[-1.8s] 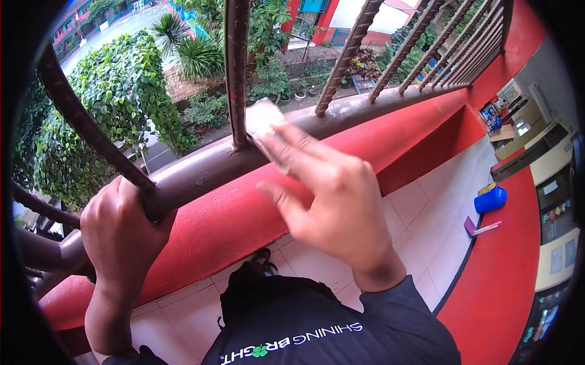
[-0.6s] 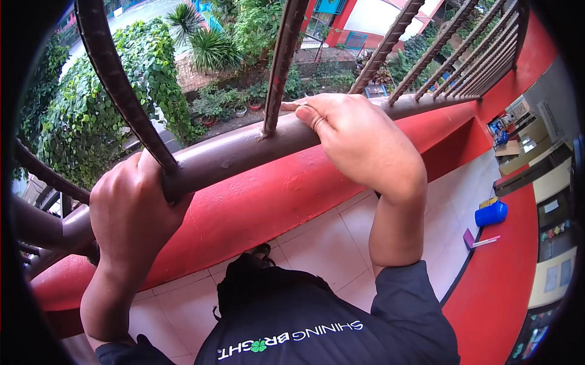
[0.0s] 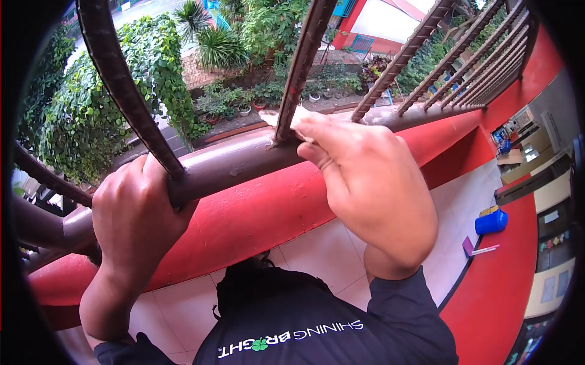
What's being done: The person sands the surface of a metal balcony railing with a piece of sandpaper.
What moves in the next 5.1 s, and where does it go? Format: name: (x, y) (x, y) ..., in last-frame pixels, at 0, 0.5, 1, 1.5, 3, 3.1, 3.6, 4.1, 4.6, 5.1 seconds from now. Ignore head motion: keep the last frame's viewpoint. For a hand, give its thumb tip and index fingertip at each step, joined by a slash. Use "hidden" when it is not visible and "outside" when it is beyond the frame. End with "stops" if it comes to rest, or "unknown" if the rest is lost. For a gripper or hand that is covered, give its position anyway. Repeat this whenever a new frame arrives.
piece of sandpaper: (294, 119) (293, 121) (295, 122) (297, 121) (301, 126) (296, 119) (298, 126) (301, 126) (296, 127) (301, 133)
right hand: (312, 138)/(301, 123) (310, 136)/(307, 136) (304, 138)/(311, 139) (307, 142)/(305, 141) (311, 142)/(310, 142) (302, 131)/(305, 135) (309, 141)/(305, 138) (315, 145)/(314, 139) (313, 141)/(312, 146) (315, 151)/(317, 155)

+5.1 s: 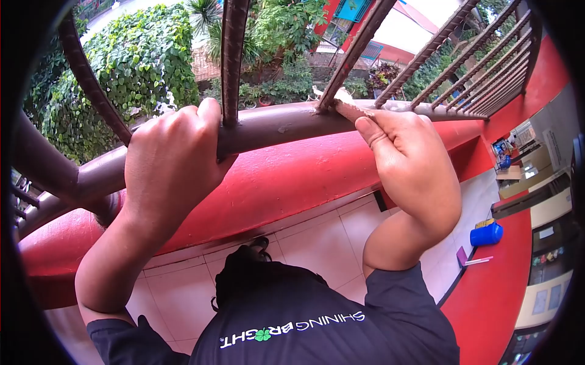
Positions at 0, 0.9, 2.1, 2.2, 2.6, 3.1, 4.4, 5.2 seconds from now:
piece of sandpaper: (344, 103) (335, 95) (344, 86) (342, 94) (453, 116) (389, 98) (360, 95) (358, 96)
left hand: (224, 138)/(201, 128) (224, 141)/(202, 133) (225, 139)/(201, 133) (223, 139)/(200, 131) (224, 141)/(202, 129) (221, 151)/(206, 119) (220, 139)/(203, 122) (214, 131)/(201, 118)
right hand: (357, 116)/(352, 125) (349, 99)/(346, 100) (350, 93)/(340, 100) (359, 91)/(345, 96) (472, 124)/(457, 113) (396, 112)/(388, 100) (367, 99)/(361, 94) (366, 96)/(358, 91)

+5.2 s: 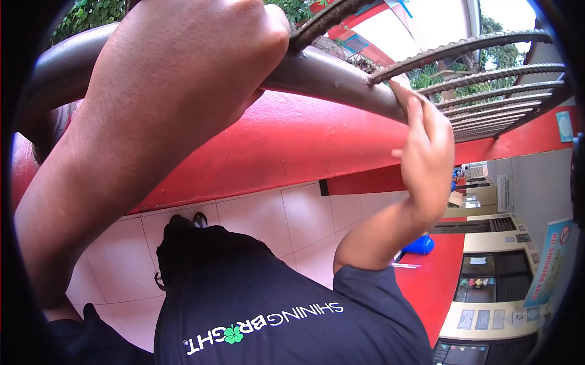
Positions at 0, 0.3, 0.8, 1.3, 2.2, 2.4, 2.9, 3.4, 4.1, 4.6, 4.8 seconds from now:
piece of sandpaper: (400, 88) (399, 85) (406, 100) (396, 78) (393, 91) (394, 94) (396, 210) (405, 187) (368, 58) (370, 55) (377, 74)
left hand: (236, 56)/(233, 31) (240, 66)/(231, 39) (246, 69)/(230, 41) (249, 79)/(233, 41) (251, 79)/(234, 39) (250, 75)/(237, 39) (137, 162)/(65, 43) (232, 116)/(238, 40) (243, 33)/(233, 43) (237, 32)/(232, 42) (240, 28)/(233, 37)
right hand: (414, 92)/(398, 82) (418, 92)/(400, 86) (417, 108)/(406, 96) (399, 93)/(388, 86) (371, 121)/(384, 93) (357, 121)/(380, 91) (408, 229)/(391, 208) (386, 206)/(390, 174) (360, 94)/(364, 59) (367, 90)/(362, 63) (375, 102)/(373, 71)

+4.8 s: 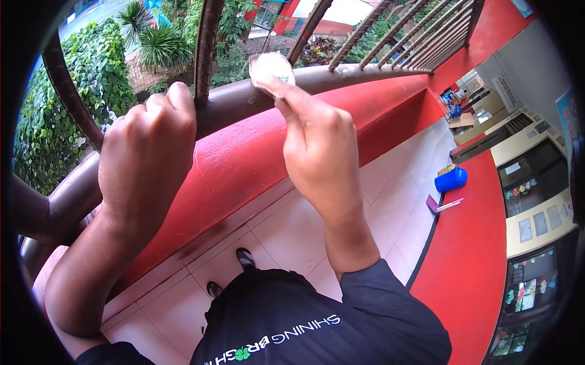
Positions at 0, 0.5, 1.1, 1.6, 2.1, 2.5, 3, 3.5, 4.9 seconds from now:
piece of sandpaper: (271, 73) (432, 93) (278, 76) (371, 104) (250, 62) (266, 60) (268, 67) (257, 74) (248, 70)
right hand: (282, 94)/(268, 72) (428, 120)/(406, 111) (282, 106)/(269, 78) (366, 123)/(360, 103) (258, 90)/(251, 73) (277, 107)/(266, 67) (271, 109)/(263, 71) (267, 118)/(256, 83) (270, 99)/(247, 78)

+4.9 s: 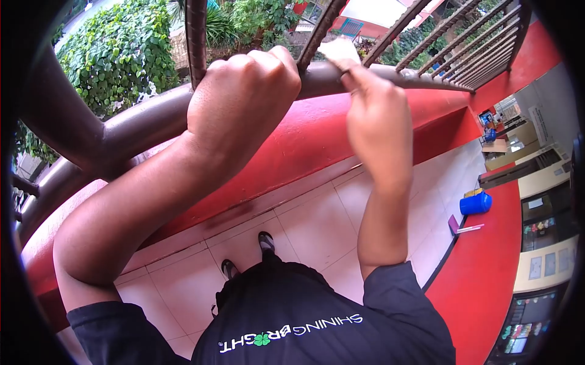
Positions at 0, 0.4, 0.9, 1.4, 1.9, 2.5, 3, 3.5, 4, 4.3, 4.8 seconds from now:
piece of sandpaper: (340, 55) (344, 51) (344, 56) (329, 66) (325, 74) (347, 64) (342, 65) (375, 77) (322, 87) (335, 61) (336, 52)
right hand: (355, 83)/(337, 61) (355, 77)/(346, 61) (342, 99)/(336, 57) (330, 120)/(314, 69) (325, 125)/(312, 72) (346, 107)/(337, 66) (336, 119)/(330, 69) (358, 115)/(358, 78) (332, 129)/(312, 92) (332, 120)/(316, 80) (350, 70)/(340, 59)

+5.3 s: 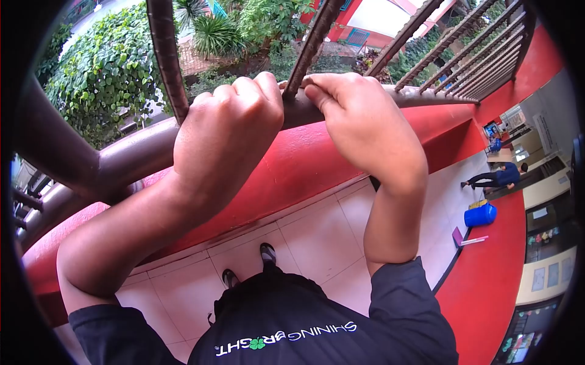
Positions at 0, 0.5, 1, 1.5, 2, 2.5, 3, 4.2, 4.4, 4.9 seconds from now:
piece of sandpaper: (306, 82) (304, 89) (317, 84) (312, 70) (309, 81) (441, 91) (348, 74) (340, 76) (356, 76) (355, 74)
left hand: (251, 100)/(247, 105) (222, 145)/(170, 82) (213, 154)/(171, 130) (208, 142)/(171, 134) (204, 140)/(167, 138) (202, 149)/(170, 128) (199, 146)/(166, 133) (206, 142)/(175, 135) (203, 142)/(176, 135) (201, 143)/(174, 131)
right hand: (317, 88)/(310, 91) (324, 94)/(308, 91) (341, 95)/(326, 95) (340, 83)/(323, 81) (352, 103)/(325, 91) (457, 105)/(441, 95) (373, 104)/(359, 82) (386, 108)/(362, 72) (393, 119)/(365, 71) (403, 121)/(358, 82)

